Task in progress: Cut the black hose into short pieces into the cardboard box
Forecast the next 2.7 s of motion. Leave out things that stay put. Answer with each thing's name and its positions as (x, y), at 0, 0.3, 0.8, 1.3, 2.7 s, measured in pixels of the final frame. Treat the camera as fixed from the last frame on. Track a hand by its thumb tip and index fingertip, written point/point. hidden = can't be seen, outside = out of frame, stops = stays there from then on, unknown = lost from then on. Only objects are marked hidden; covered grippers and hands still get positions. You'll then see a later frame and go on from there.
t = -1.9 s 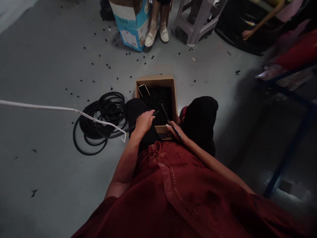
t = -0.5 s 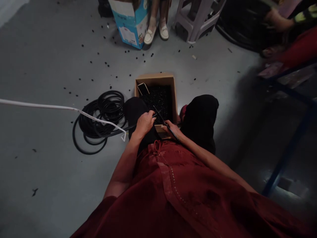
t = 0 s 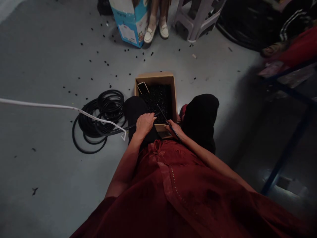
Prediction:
left hand: (155, 118)/(153, 117) (155, 119)/(153, 118) (155, 117)/(153, 117) (152, 113)/(153, 110) (156, 116)/(156, 114)

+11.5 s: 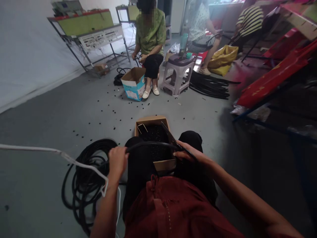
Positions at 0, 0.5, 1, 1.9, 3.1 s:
black corrugated hose: (97, 159) (88, 165) (90, 169) (92, 164) (102, 164)
large black scissors: (177, 145) (170, 148) (168, 148) (177, 138) (170, 147)
left hand: (127, 153)/(127, 150) (128, 154)/(130, 150) (145, 155)/(146, 153) (128, 157)/(130, 155) (152, 144)/(152, 145)
right hand: (174, 155)/(175, 152) (171, 160)/(171, 157) (168, 160)/(168, 155) (176, 147)/(174, 144) (167, 150)/(167, 152)

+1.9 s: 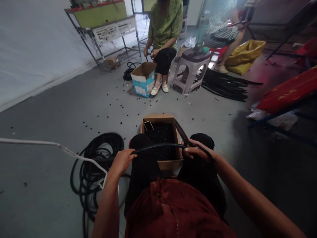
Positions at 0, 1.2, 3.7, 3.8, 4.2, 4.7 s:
black corrugated hose: (98, 159) (108, 159) (99, 168) (100, 167) (102, 164) (105, 163)
large black scissors: (187, 140) (177, 148) (166, 159) (168, 157) stops
left hand: (134, 154)/(135, 152) (159, 143)/(158, 144) (158, 156)/(159, 155) unknown
right hand: (186, 150)/(183, 146) (175, 151)/(174, 153) (164, 161)/(165, 162) (165, 159)/(165, 161) (164, 156)/(163, 158) (163, 159)/(164, 157)

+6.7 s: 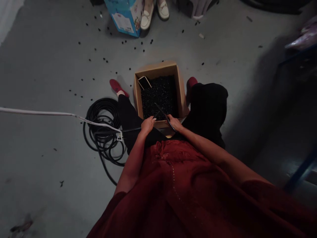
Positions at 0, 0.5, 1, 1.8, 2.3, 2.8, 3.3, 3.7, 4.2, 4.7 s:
black corrugated hose: (102, 130) (103, 130) (102, 130) (102, 129) (103, 129) (102, 129) (102, 130) (100, 131) (94, 133) (92, 132)
left hand: (155, 119)/(155, 119) (155, 120)/(154, 121) (154, 120)/(153, 120) (152, 116)/(152, 115) (153, 117)/(153, 116) (154, 119)/(153, 116) (154, 119)/(153, 117) (154, 119)/(153, 116) (153, 118)/(153, 116) (148, 116)/(149, 113)
right hand: (166, 121)/(166, 119) (167, 122)/(167, 121) (166, 120)/(168, 120) (159, 122)/(163, 122) (158, 120)/(162, 121) (165, 124)/(165, 122) (166, 124)/(166, 122) (166, 122)/(167, 122) (166, 120)/(166, 121) (165, 120)/(166, 117)

